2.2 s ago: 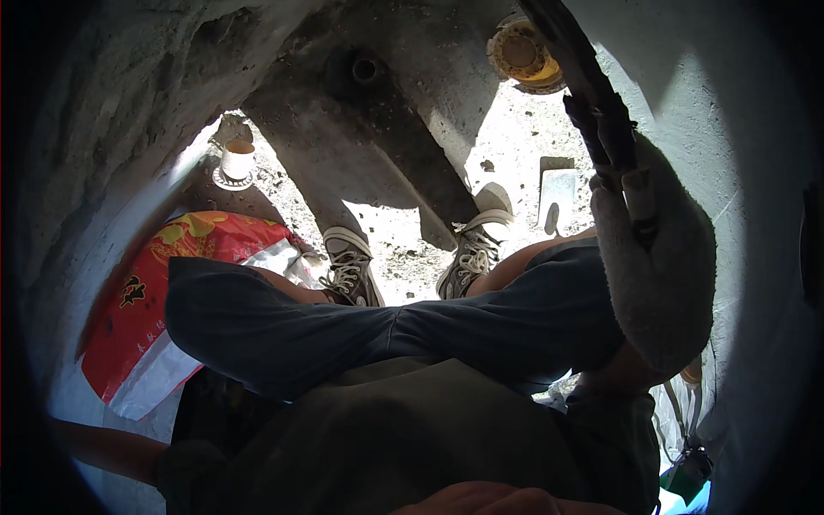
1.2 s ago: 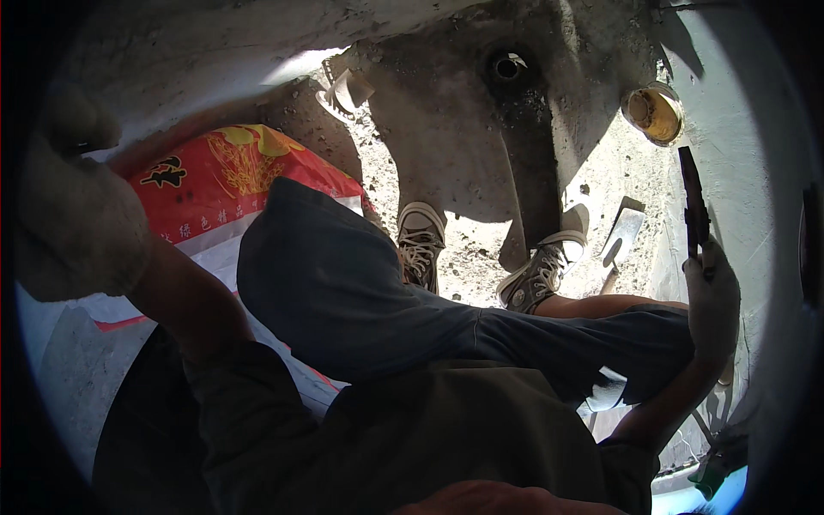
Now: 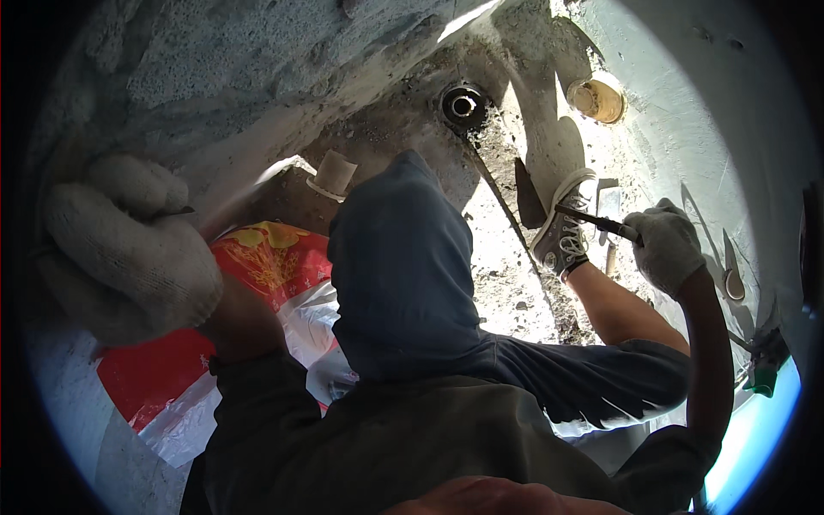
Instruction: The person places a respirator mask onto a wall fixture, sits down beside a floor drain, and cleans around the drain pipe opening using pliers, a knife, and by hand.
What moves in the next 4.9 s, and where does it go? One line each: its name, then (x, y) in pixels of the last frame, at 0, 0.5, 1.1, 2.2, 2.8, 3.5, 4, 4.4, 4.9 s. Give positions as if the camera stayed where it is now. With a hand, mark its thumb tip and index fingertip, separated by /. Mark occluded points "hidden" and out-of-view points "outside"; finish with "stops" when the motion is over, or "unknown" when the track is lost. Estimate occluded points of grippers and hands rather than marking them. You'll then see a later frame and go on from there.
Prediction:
black pliers-like clamp tool: (610, 227) (574, 165) (566, 154) (560, 151) (560, 152) (563, 150) (561, 152) (559, 148) (568, 152)
thin dark metal tool: (180, 211) (116, 259) (119, 323) (150, 231) (146, 241) (131, 253) (142, 252) (121, 270) (137, 242)
left hand: (74, 200)/(120, 218) (94, 203)/(93, 250) (95, 364)/(102, 285) (111, 196)/(108, 198) (122, 197)/(78, 221) (106, 192)/(70, 226) (122, 270)/(91, 213) (94, 212)/(78, 227) (99, 187)/(98, 209)
right hand: (630, 231)/(628, 233) (594, 179)/(592, 172) (581, 167)/(586, 166) (572, 155)/(579, 157) (573, 156)/(581, 159) (574, 152)/(582, 156) (573, 155)/(580, 158) (573, 150)/(583, 153) (577, 156)/(587, 159)

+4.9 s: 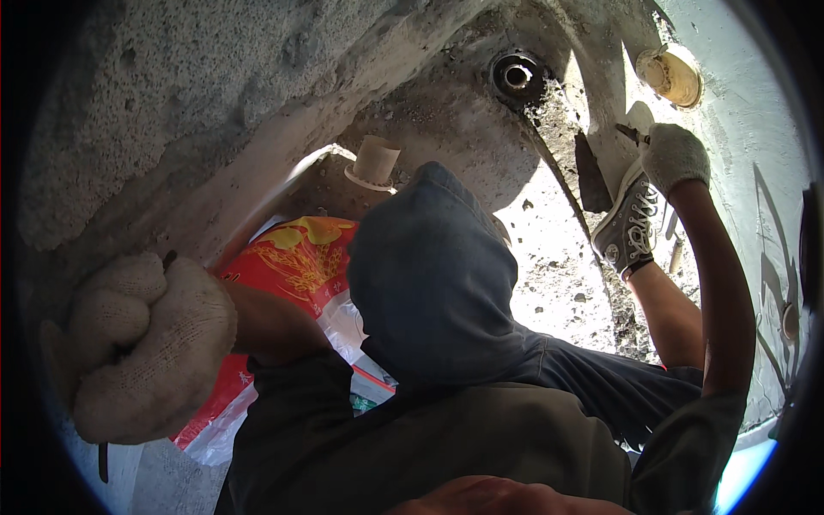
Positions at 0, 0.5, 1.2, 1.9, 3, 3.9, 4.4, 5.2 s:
thin dark metal tool: (129, 358) (96, 386) hidden (102, 383) (122, 384) (105, 334) (165, 286) (104, 350)
right hand: (642, 140)/(653, 142) (637, 144)/(648, 153) (641, 144)/(651, 153) (649, 158)/(652, 154) (646, 153)/(653, 159) (644, 139)/(648, 140) (637, 132)/(650, 133) (644, 141)/(646, 139)

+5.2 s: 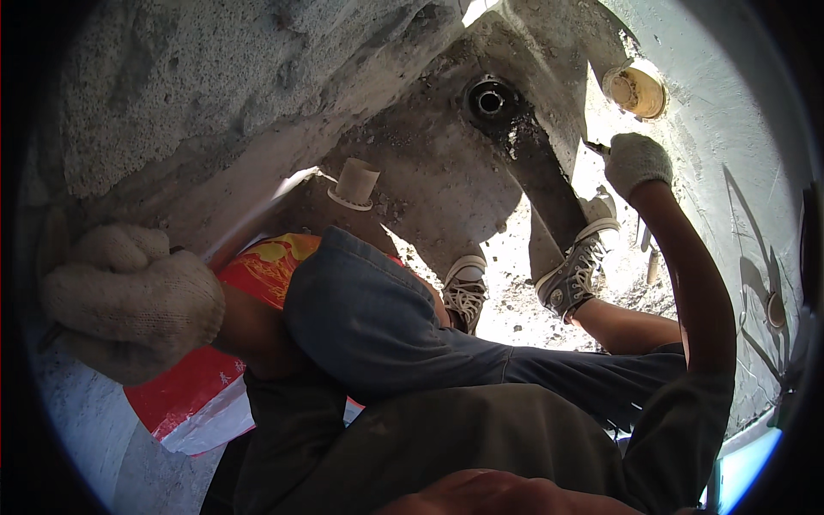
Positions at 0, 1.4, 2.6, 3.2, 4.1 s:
left hand: (71, 284)/(120, 252) (92, 297)/(108, 247) (75, 260)/(103, 272) (76, 257)/(94, 273) (82, 255)/(96, 265)

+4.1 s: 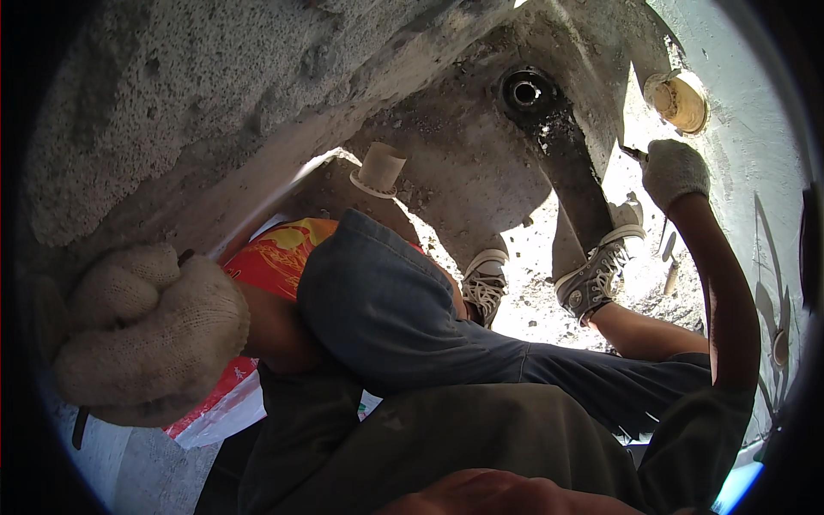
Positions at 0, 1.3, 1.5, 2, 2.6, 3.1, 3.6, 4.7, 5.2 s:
thin dark metal tool: (124, 341) (121, 344) (119, 344) (114, 340) (118, 345) (118, 337) (121, 342) hidden (98, 294)
left hand: (83, 299)/(100, 299) (81, 316)/(115, 296) (81, 298)/(124, 286) (85, 296)/(76, 305) (85, 335)/(103, 287) (91, 321)/(114, 283) (72, 362)/(120, 280) (52, 298)/(100, 288) (45, 255)/(74, 235)

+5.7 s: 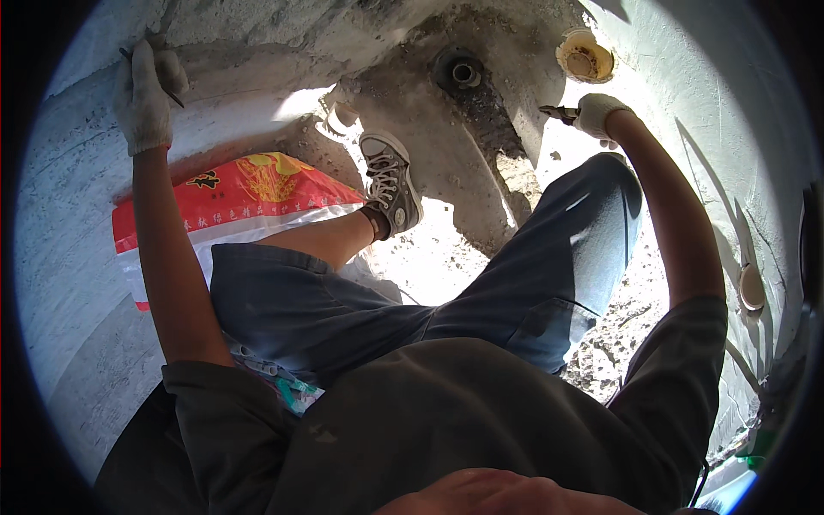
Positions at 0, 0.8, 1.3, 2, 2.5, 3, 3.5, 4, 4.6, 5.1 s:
black pliers-like clamp tool: (564, 115) (517, 171) (514, 171) (535, 154) (505, 140) (489, 87) (490, 86) (503, 99) (562, 116) (551, 114)
thin dark metal tool: (152, 77) (161, 120) (175, 164) (486, 295) (472, 338) (427, 337) (417, 332) (431, 339) (407, 329) (395, 321)
right hand: (584, 123)/(587, 127) (510, 159)/(512, 167) (513, 161)/(513, 164) (529, 167)/(532, 170) (493, 146)/(495, 141) (483, 91)/(496, 94) (488, 89)/(502, 95) (502, 106)/(504, 114) (579, 125)/(581, 120) (574, 125)/(576, 124)

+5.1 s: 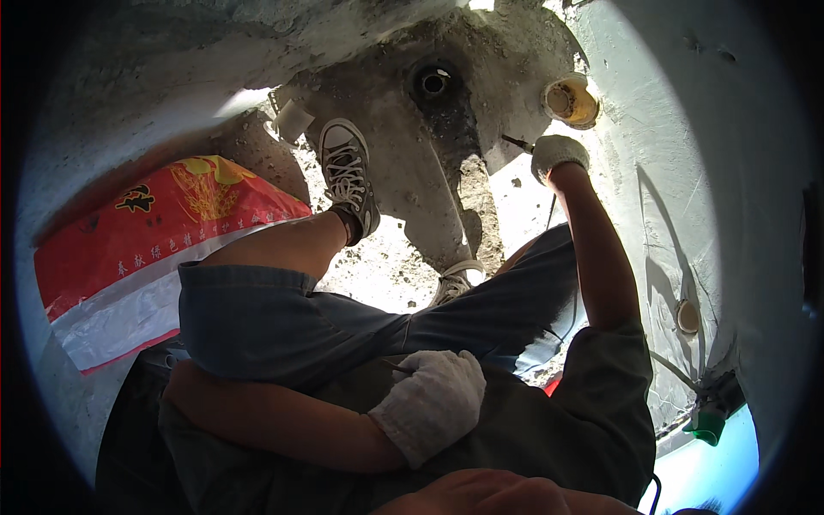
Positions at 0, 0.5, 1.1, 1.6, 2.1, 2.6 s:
thin dark metal tool: (400, 368) (395, 365) (386, 352) (422, 306) (413, 316) (411, 309)
left hand: (448, 380)/(456, 350) (449, 378)/(457, 350) (437, 373)/(453, 346) (456, 364)/(459, 339) (460, 365)/(455, 346) (458, 359)/(454, 342)

